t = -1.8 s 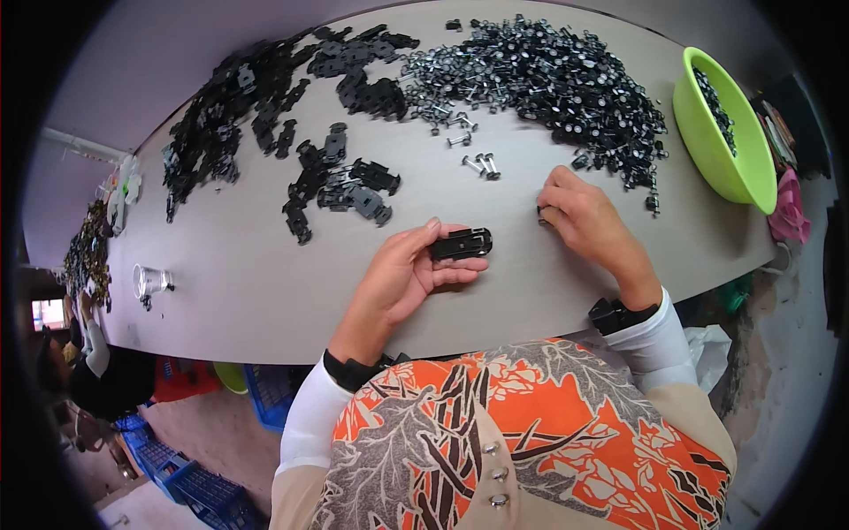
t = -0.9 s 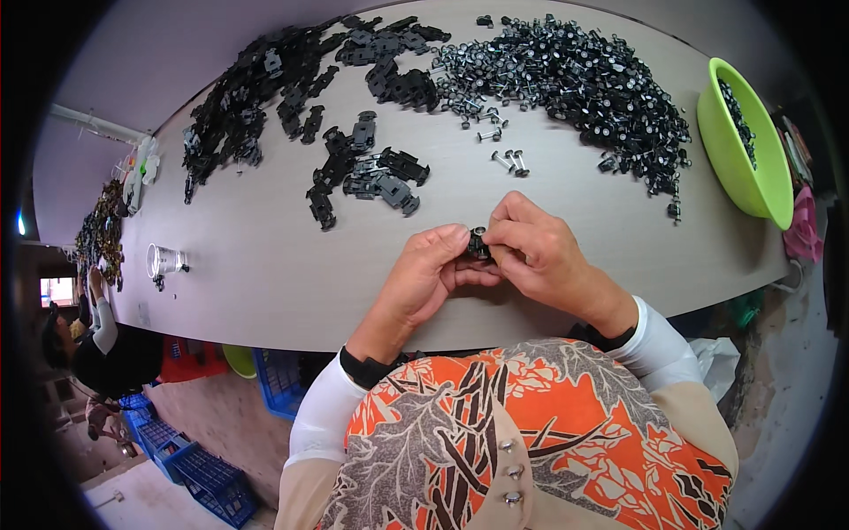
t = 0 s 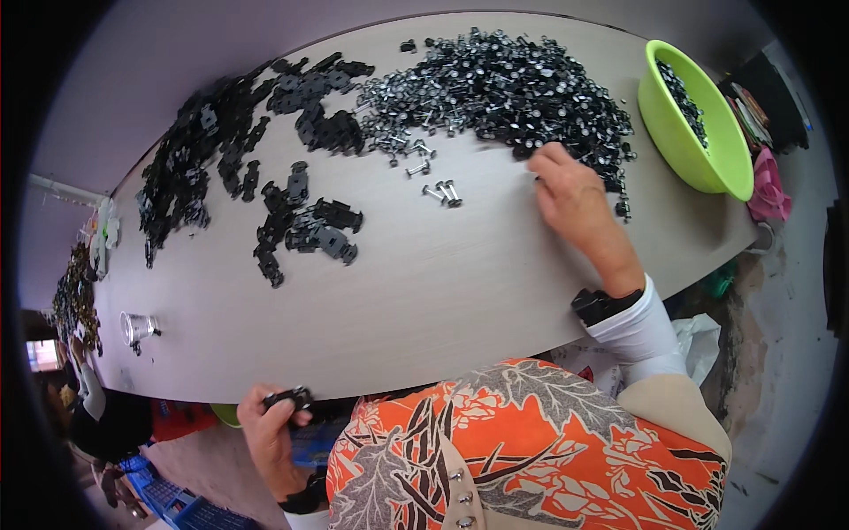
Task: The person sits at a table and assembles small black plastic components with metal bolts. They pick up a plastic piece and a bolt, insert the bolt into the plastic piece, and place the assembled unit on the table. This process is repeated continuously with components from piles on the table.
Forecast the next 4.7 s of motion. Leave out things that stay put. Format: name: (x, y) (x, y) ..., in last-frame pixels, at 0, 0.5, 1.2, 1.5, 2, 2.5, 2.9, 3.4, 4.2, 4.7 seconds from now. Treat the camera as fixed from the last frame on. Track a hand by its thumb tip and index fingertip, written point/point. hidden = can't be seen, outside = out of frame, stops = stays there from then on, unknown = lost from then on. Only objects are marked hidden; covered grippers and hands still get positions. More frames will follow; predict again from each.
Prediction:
black plastic toy car chassis: hidden hidden (405, 259) (423, 276) (431, 299) (440, 305) (441, 293) (439, 282) (427, 293) hidden
metal axle with wheels: (454, 192) (454, 205) (454, 225) (438, 274) (445, 280) (451, 285) (456, 289) (457, 276) hidden hidden
metal axle with wheels: (434, 193) (433, 195) (370, 281) stops
small black wheeled motor: hidden hidden (504, 178) (504, 178) (504, 178) (504, 178) (498, 180) (493, 205) (431, 288) hidden
left hand: (285, 402)/(280, 401) (255, 338)/(256, 341) (400, 263)/(406, 254) (418, 269)/(424, 266) (430, 285)/(435, 289) (436, 290)/(439, 295) (435, 282)/(446, 277) (421, 266)/(442, 265) (416, 282)/(431, 290) (417, 322)/(400, 319)
right hand: (542, 184)/(534, 171) (459, 199)/(450, 187) (464, 243)/(449, 219) (452, 281)/(422, 260) (453, 310)/(441, 293) (454, 318)/(451, 298) (508, 185)/(499, 181) (521, 209)/(512, 205) (453, 296)/(453, 294) (436, 324)/(405, 321)

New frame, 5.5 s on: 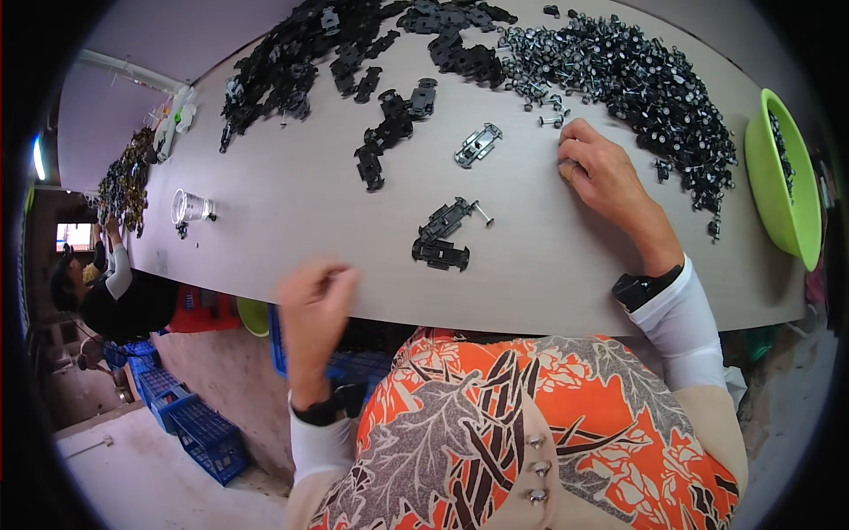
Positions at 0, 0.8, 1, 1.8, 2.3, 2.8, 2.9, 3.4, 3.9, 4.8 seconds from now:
black plastic toy car chassis: (440, 253) (455, 198) (466, 187) (543, 198) (540, 229) (498, 281) (470, 268) (465, 249) (519, 234) (545, 204)
metal axle with wheels: (562, 162) (572, 175) (555, 194) (557, 203) (549, 228) (495, 262) (485, 267) (487, 246) (524, 237) (550, 211)
metal axle with wheels: (482, 213) (482, 213) (482, 213) (482, 213) (482, 213) (482, 213) (482, 213) (504, 178) (490, 196) (490, 196)
bunch of black wheeled motors: hidden hidden hidden hidden hidden hidden hidden hidden (652, 129) (664, 162)
left hand: (350, 273)/(346, 272) (470, 211)/(458, 183) (478, 179)/(467, 166) (526, 187)/(522, 187) (529, 216)/(532, 221) (502, 276)/(508, 279) (467, 257)/(474, 259) (458, 239)/(470, 235) (498, 233)/(511, 226) (529, 191)/(538, 198)
right hand: (566, 169)/(570, 160) (572, 186)/(572, 170) (557, 207)/(554, 177) (560, 213)/(558, 184) (555, 244)/(554, 221) (524, 283)/(521, 254) (521, 239)/(521, 210) (509, 193)/(506, 172) (653, 140)/(648, 117) (605, 174)/(599, 162)

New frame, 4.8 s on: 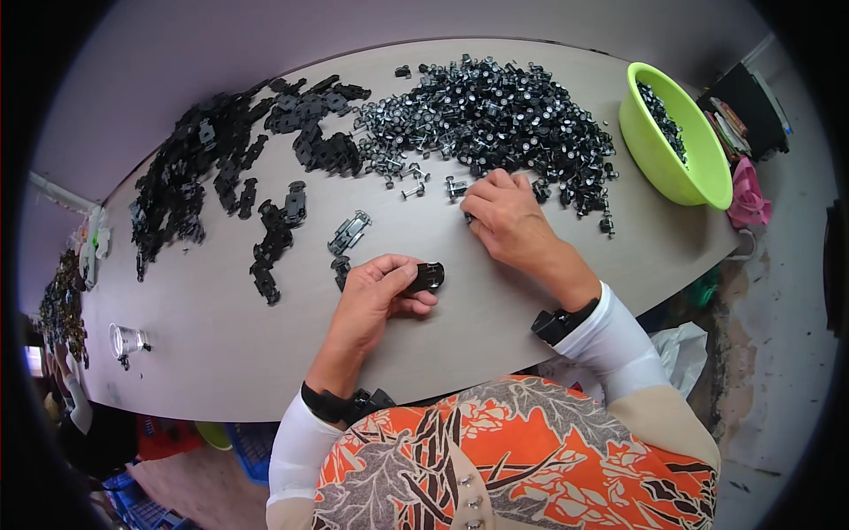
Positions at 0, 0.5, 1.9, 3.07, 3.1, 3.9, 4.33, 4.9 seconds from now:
black plastic toy car chassis: (421, 278) (427, 281) (424, 304) hidden hidden hidden hidden hidden
black plastic toy car chassis: (341, 272) (341, 272) (341, 272) (341, 272) (341, 272) (375, 306) (400, 317) (393, 289)
metal axle with wheels: (377, 279) (377, 279) (377, 279) (415, 273) (411, 271) (403, 305) (422, 311) (409, 283)
small black wheeled motor: (470, 216) (460, 217) (428, 296) hidden hidden hidden hidden hidden
small black wheeled motor: (455, 188) (455, 188) (455, 188) (455, 188) (455, 188) (455, 188) (455, 188) (413, 195)
bunch of black wheeled motors: (536, 189) (512, 207) stops
left hand: (410, 264)/(422, 266) (407, 256)/(432, 268) (417, 280)/(432, 299) (291, 335)/(281, 338) (324, 306)/(305, 306) (396, 313)/(386, 296) (395, 298)/(398, 305) (390, 276)/(397, 272)
right hand: (482, 220)/(473, 212) (480, 218)/(472, 218) (439, 315)/(443, 311) (417, 281)/(408, 266) (413, 282)/(405, 267) (414, 310)/(388, 298) (426, 322)/(409, 306) (416, 203)/(418, 190)

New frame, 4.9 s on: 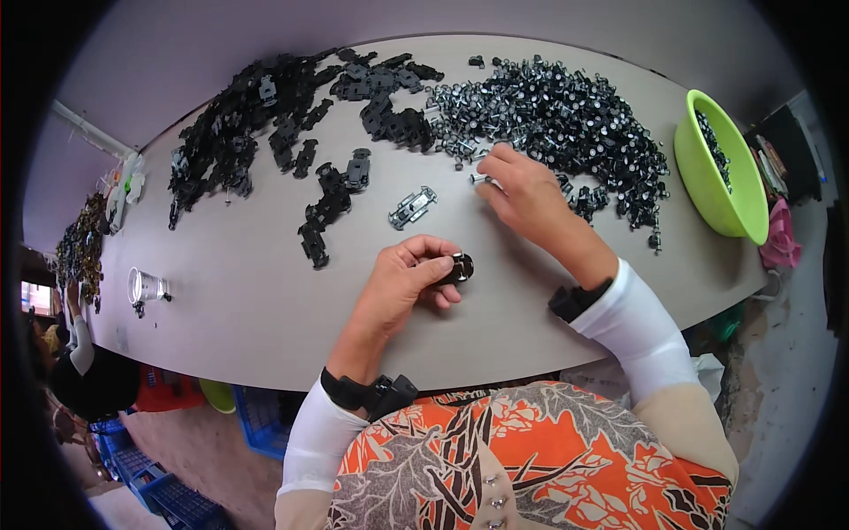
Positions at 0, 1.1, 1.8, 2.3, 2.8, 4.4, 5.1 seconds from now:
black plastic toy car chassis: (451, 269) (453, 264) (456, 276) (458, 287) hidden hidden hidden
silver and black toy car chassis: (411, 207) (411, 207) (411, 207) (411, 207) (411, 207) (448, 230) (469, 251)
metal axle with wheels: hidden (472, 189) (472, 189) (472, 189) (472, 189) (471, 242) (484, 254)
small black wheeled motor: (480, 180) (505, 269) (468, 275) (464, 283) hidden hidden hidden
left hand: (450, 256)/(455, 254) (433, 239)/(459, 249) (433, 244)/(471, 263) (451, 267)/(468, 282) (444, 305)/(433, 305) (459, 243)/(453, 208) (473, 243)/(474, 249)
right hand: (482, 189)/(486, 176) (514, 273)/(511, 276) (489, 281)/(482, 279) (473, 299)/(474, 292) (442, 324)/(414, 306) (472, 255)/(467, 224) (488, 265)/(475, 238)

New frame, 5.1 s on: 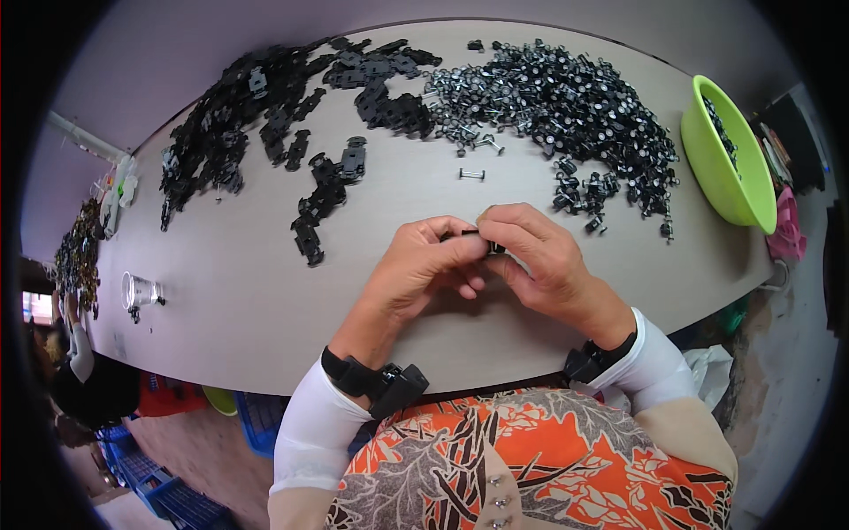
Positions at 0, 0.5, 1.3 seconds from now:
silver and black toy car chassis: (475, 244) (479, 259) (488, 258)
right hand: (496, 258)/(482, 229) (505, 270)/(497, 242) (560, 206)/(544, 195)

